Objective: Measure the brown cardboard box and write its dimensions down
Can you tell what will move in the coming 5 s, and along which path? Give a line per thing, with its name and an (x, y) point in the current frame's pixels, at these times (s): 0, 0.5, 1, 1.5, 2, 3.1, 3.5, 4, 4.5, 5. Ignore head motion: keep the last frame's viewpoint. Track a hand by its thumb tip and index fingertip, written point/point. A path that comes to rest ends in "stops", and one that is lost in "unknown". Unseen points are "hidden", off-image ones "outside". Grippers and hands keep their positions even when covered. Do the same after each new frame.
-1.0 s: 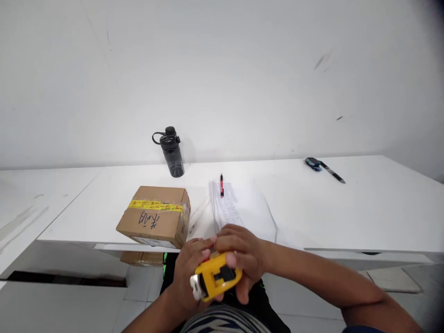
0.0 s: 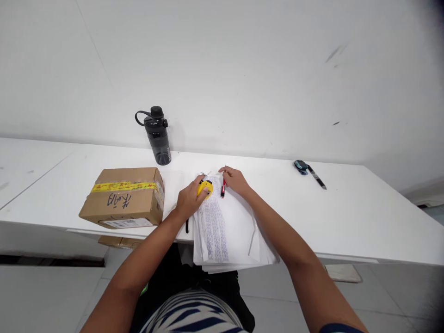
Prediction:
red and black pen: (223, 186) (240, 190) stops
right hand: (223, 172)/(219, 172) (224, 181)/(220, 191) (221, 189)/(223, 199) (221, 190)/(224, 200) (222, 189)/(225, 200) (222, 189)/(227, 199) (223, 188)/(227, 198) (222, 184)/(225, 197) (222, 187)/(228, 199) (224, 188)/(230, 199)

